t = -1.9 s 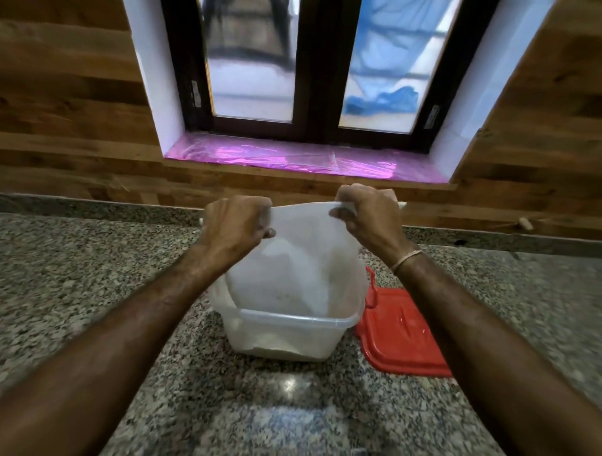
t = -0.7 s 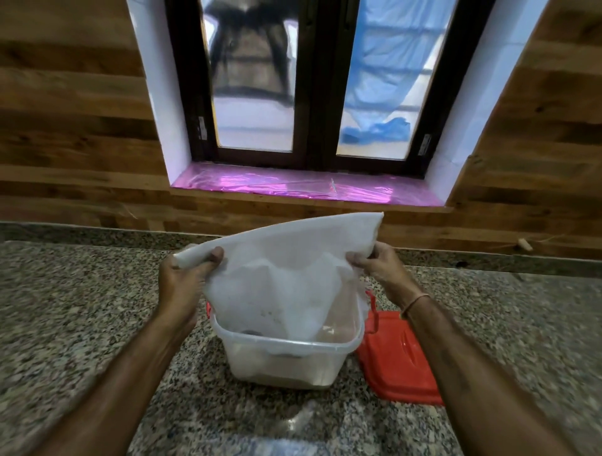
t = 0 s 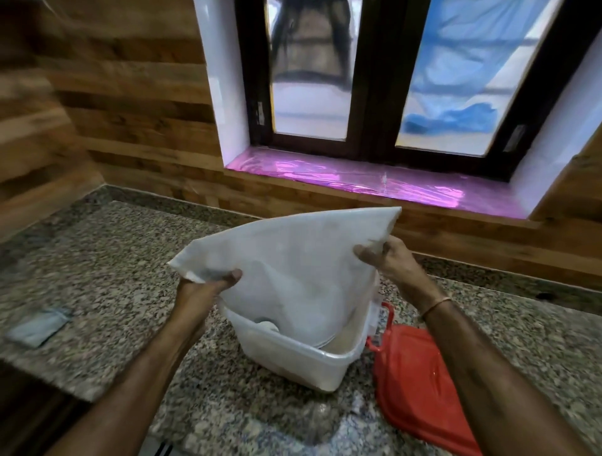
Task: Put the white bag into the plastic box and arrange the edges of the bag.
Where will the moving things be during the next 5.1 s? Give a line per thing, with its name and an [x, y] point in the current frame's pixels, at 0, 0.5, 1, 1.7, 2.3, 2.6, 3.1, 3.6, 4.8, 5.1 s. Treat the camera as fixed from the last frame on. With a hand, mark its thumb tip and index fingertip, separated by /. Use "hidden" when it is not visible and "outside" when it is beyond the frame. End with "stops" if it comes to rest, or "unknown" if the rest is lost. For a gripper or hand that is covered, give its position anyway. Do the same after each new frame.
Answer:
white plastic bag: [293, 273] [297, 266] [292, 266] [296, 266] [313, 266] [317, 264] [310, 266] [307, 270] [303, 277] [306, 261]
left hand: [241, 273]/[228, 257] [237, 258]/[226, 247] [232, 252]/[222, 247] [235, 257]/[209, 243] [330, 193]/[335, 190] [328, 178]/[324, 195] [318, 182]/[312, 197] [312, 188]/[313, 202] [349, 208]/[344, 214] [238, 241]/[173, 212]
right hand: [354, 254]/[352, 245] [353, 274]/[355, 267] [356, 276]/[368, 280] [363, 251]/[359, 250] [358, 250]/[363, 245] [360, 256]/[372, 262] [362, 251]/[372, 259] [363, 233]/[361, 241] [353, 257]/[356, 264] [363, 249]/[363, 262]

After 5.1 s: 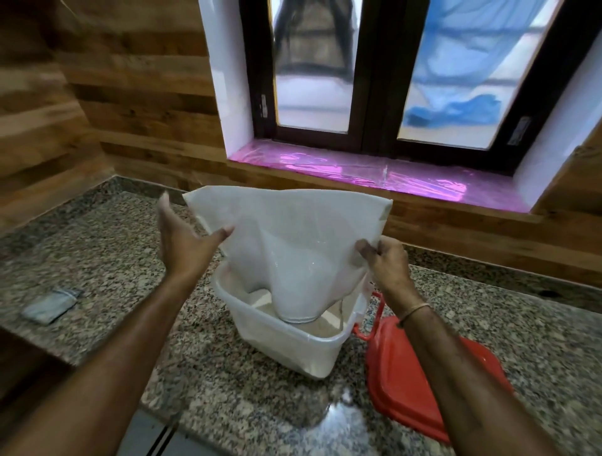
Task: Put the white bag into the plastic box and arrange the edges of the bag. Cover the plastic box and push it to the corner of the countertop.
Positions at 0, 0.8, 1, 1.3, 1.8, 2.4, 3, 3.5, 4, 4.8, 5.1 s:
white plastic bag: [293, 244] [287, 252] [289, 240] [289, 224] [268, 188] [149, 252] [154, 291] stops
red box lid: [433, 378] [433, 378] [433, 378] [433, 378] [433, 378] [433, 378] [433, 378] [433, 378] [433, 378] [424, 374] [417, 371]
left hand: [231, 225]/[170, 196] [230, 251]/[220, 237] [225, 225]/[220, 223] [223, 236]/[222, 233] [203, 188]/[202, 190] [102, 264]/[105, 265] [111, 295]/[96, 287] [173, 245]/[166, 227] [265, 262]/[244, 238] [278, 270]/[250, 246] [278, 273]/[251, 246]
right hand: [353, 237]/[354, 250] [356, 240]/[355, 246] [351, 257]/[355, 257] [359, 223]/[358, 228] [338, 195]/[335, 198] [190, 240]/[202, 229] [205, 297]/[222, 286] [182, 240]/[201, 224] [345, 297]/[363, 297] [434, 373]/[493, 382] [445, 364]/[487, 384]

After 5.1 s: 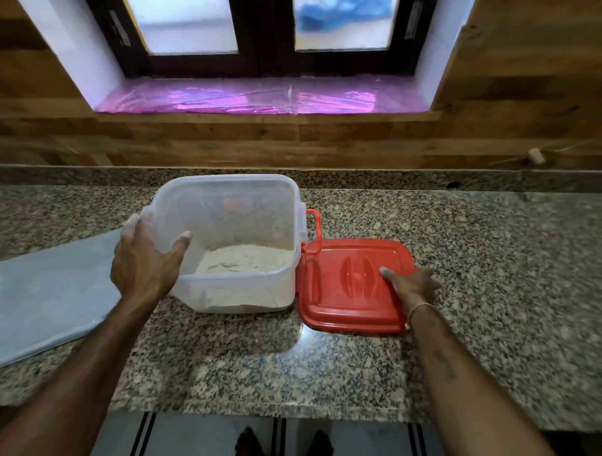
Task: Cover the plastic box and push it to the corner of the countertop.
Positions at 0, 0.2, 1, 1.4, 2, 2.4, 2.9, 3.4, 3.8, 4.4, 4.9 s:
translucent plastic box: [230, 244] [230, 244] [230, 244] [230, 244] [230, 244] [230, 244] [230, 244] [230, 244] [230, 244] [230, 268] [255, 200]
red box lid: [357, 283] [361, 281] [245, 212] [236, 214] [223, 208] [224, 218] [228, 220] [222, 221] [224, 223] [231, 205] [253, 148]
left hand: [187, 233]/[146, 212] [187, 233]/[147, 212] [92, 191]/[147, 207] [155, 198]/[152, 192] [159, 202]/[142, 182] [160, 209]/[149, 191] [161, 215]/[148, 217] [156, 212]/[141, 212] [158, 214]/[147, 202] [175, 194]/[164, 205] [213, 132]/[200, 141]
right hand: [376, 271]/[412, 276] [400, 268]/[410, 270] [283, 184]/[301, 179] [284, 195]/[297, 193] [269, 188]/[286, 191] [262, 201]/[284, 198] [264, 210]/[289, 228] [264, 208]/[298, 218] [275, 207]/[294, 216] [279, 190]/[291, 209] [297, 132]/[312, 145]

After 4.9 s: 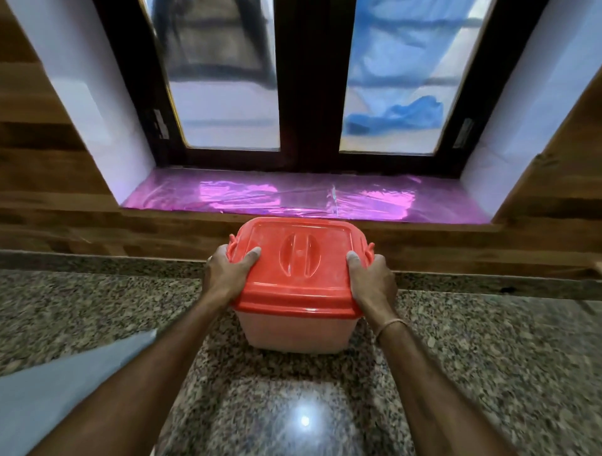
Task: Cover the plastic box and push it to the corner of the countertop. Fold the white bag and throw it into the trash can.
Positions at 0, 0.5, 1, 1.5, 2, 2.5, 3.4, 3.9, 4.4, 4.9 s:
white plastic bag: [52, 395] [52, 395] [88, 418] [142, 414] outside [173, 453] outside outside outside outside
left hand: [258, 244]/[238, 247] [243, 281]/[203, 268] outside outside outside/[61, 447] [64, 448]/[67, 448] outside outside outside unknown
right hand: [354, 249]/[366, 259] [345, 266]/[374, 249] outside/[152, 434] [140, 455]/[147, 451] outside/[200, 453] [218, 432]/[212, 441] outside outside outside outside

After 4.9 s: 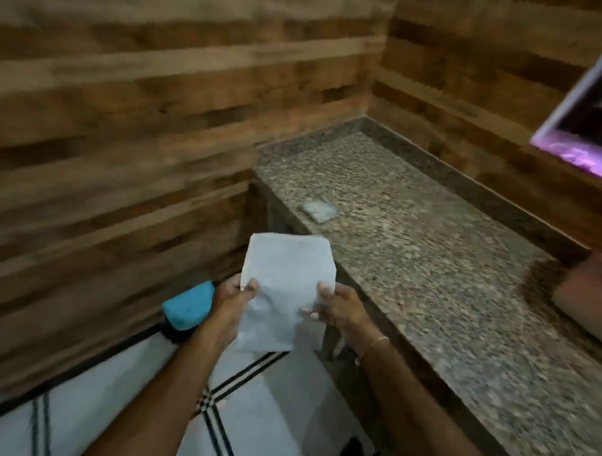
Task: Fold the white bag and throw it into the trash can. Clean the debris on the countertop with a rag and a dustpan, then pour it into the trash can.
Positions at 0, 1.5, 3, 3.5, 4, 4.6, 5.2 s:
white plastic bag: [285, 290] [179, 331] [200, 324] [196, 324] [196, 324] [196, 324] hidden
blue dustpan: [189, 306] [189, 306] [240, 312] [261, 298] [310, 297] [313, 296] [350, 353]
small grey rag: [319, 210] [319, 210] [319, 210] [319, 210] [319, 210] [325, 211] [367, 244]
left hand: [256, 282]/[258, 278] [135, 312]/[137, 319] [182, 324]/[174, 328] [223, 277]/[214, 264] [305, 241]/[299, 225] [322, 216]/[322, 203] [358, 250]/[369, 238]
right hand: [320, 282]/[310, 289] [186, 290]/[188, 293] [242, 318]/[244, 330] [261, 312]/[258, 327] [313, 308]/[304, 324] [310, 308]/[300, 323] [330, 367]/[312, 377]

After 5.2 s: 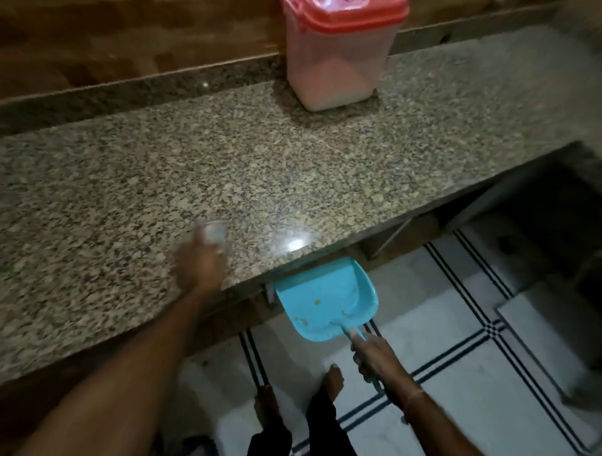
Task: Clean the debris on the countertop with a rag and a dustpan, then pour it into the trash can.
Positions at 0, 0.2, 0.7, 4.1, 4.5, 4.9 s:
blue dustpan: [328, 299] [353, 290] [393, 267] [462, 233] [466, 227] [470, 227]
small grey rag: [213, 235] [201, 241] [244, 212] [425, 133] [405, 110] [452, 107]
left hand: [215, 249]/[204, 228] [215, 248]/[186, 237] [256, 222]/[234, 215] [439, 138]/[428, 139] [418, 117]/[402, 115] [459, 101]/[445, 103]
right hand: [349, 328]/[355, 352] [368, 321]/[372, 343] [411, 294]/[417, 315] [489, 257]/[489, 264] [499, 238]/[489, 262] [504, 237]/[495, 266]

